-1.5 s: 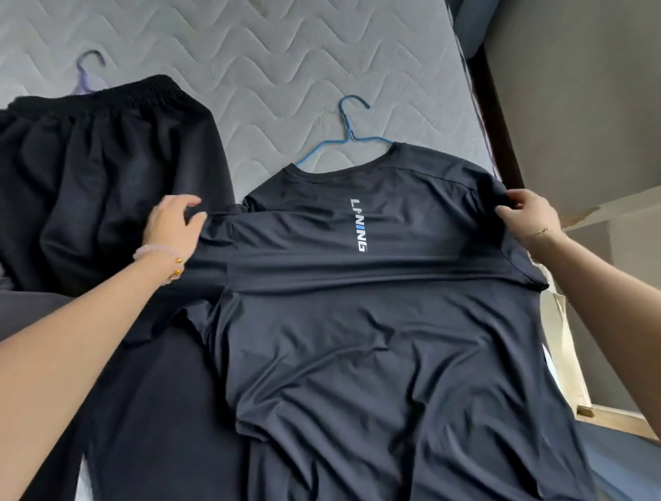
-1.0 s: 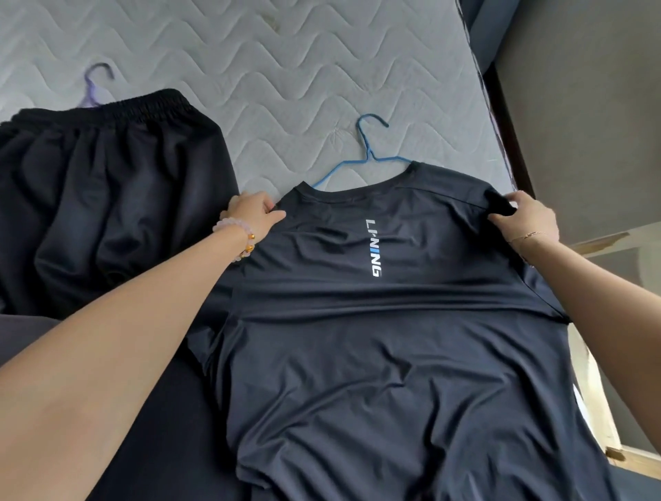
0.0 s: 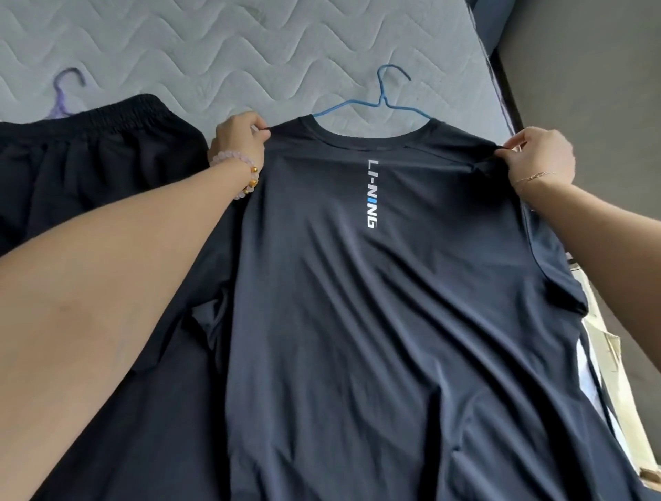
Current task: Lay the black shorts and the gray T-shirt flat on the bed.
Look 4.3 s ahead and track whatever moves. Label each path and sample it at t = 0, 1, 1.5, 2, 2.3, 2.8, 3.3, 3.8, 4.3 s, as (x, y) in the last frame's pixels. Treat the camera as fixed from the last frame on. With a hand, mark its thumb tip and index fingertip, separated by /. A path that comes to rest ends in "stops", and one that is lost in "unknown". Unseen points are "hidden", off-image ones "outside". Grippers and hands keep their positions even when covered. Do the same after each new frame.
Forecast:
black T-shirt on blue hanger: (398, 320) (402, 342) (401, 344) (404, 317) (404, 317) (404, 317) (404, 317) (419, 306) (428, 310)
left hand: (263, 129)/(267, 132) outside outside outside outside outside (215, 409)/(223, 410) (216, 354)/(223, 335) (205, 372)/(217, 344)
right hand: (495, 150)/(501, 149) outside outside outside outside outside (424, 269)/(409, 261) (442, 167)/(447, 136) (443, 170)/(452, 181)

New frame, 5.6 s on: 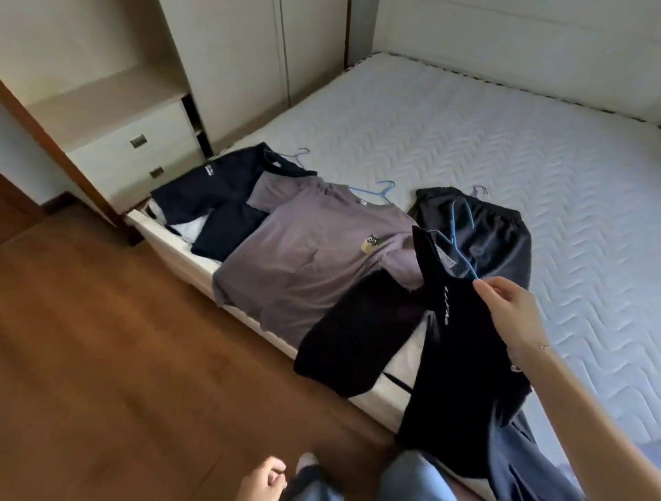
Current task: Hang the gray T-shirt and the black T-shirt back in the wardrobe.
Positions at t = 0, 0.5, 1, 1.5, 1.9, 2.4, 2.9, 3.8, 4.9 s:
black T-shirt on blue hanger: (470, 382) (422, 356) (386, 336) (373, 357) (378, 370) (369, 373) (364, 374) (377, 311) (157, 217)
gray T-shirt on blue hanger: (310, 253) (310, 253) (310, 253) (310, 253) (317, 291) (314, 295) (316, 286) (298, 245) outside

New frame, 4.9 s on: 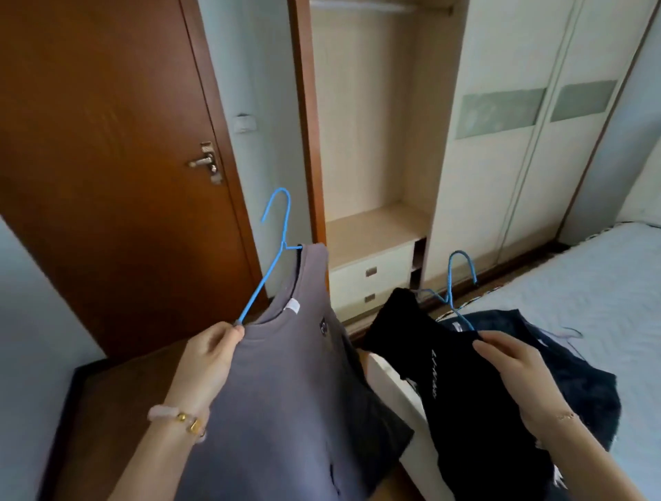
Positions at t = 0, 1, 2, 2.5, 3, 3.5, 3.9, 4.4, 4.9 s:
black T-shirt on blue hanger: (470, 413) (362, 245) (397, 145) (376, 113) (346, 92) (336, 81) (345, 88) (353, 96) (350, 102)
gray T-shirt on blue hanger: (289, 408) (294, 252) (361, 147) (344, 106) (328, 73) (325, 62) (327, 75) (337, 86) (313, 120)
left hand: (242, 322)/(251, 341) (287, 218)/(284, 224) (352, 124)/(355, 129) (334, 85)/(338, 88) (322, 38)/(321, 45) (315, 18)/(318, 24) (319, 42)/(322, 48) (331, 51)/(330, 51) (342, 146)/(340, 142)
right hand: (471, 343)/(465, 339) (383, 209)/(382, 209) (397, 115)/(394, 116) (373, 83)/(371, 84) (347, 34)/(346, 40) (339, 15)/(338, 19) (345, 31)/(341, 36) (358, 45)/(353, 47) (369, 141)/(366, 138)

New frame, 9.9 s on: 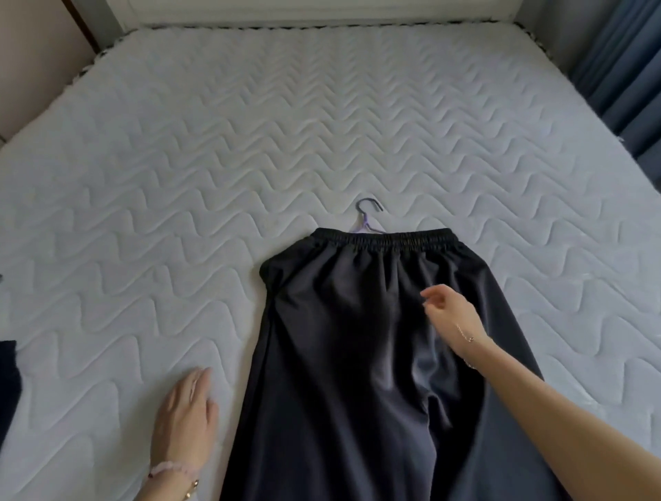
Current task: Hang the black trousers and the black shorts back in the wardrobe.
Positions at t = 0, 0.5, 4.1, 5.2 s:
black trousers on purple hanger: (387, 377) (382, 356) hidden outside
black shorts on purple hanger: (7, 382) (7, 382) (7, 382) outside
right hand: (430, 309)/(418, 299) (384, 246)/(388, 230) unknown

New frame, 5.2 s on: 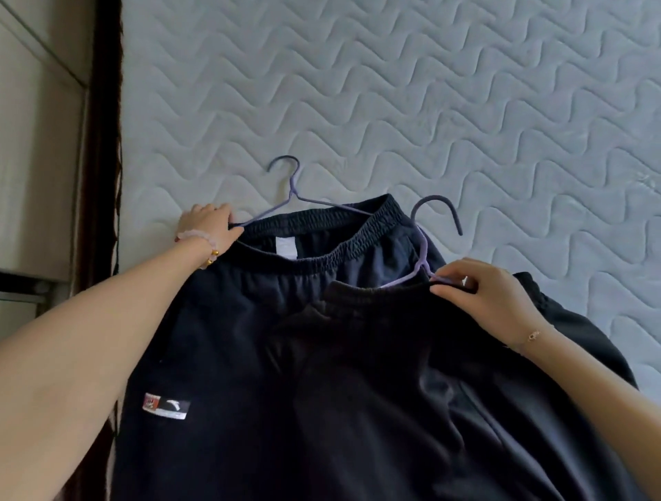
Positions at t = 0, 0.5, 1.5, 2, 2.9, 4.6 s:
black trousers on purple hanger: (454, 408) outside hidden hidden hidden hidden
black shorts on purple hanger: (232, 346) (219, 417) hidden hidden hidden hidden
left hand: (241, 224)/(228, 221) (159, 241)/(158, 244) unknown
right hand: (430, 291)/(431, 286) (510, 363)/(512, 356) unknown

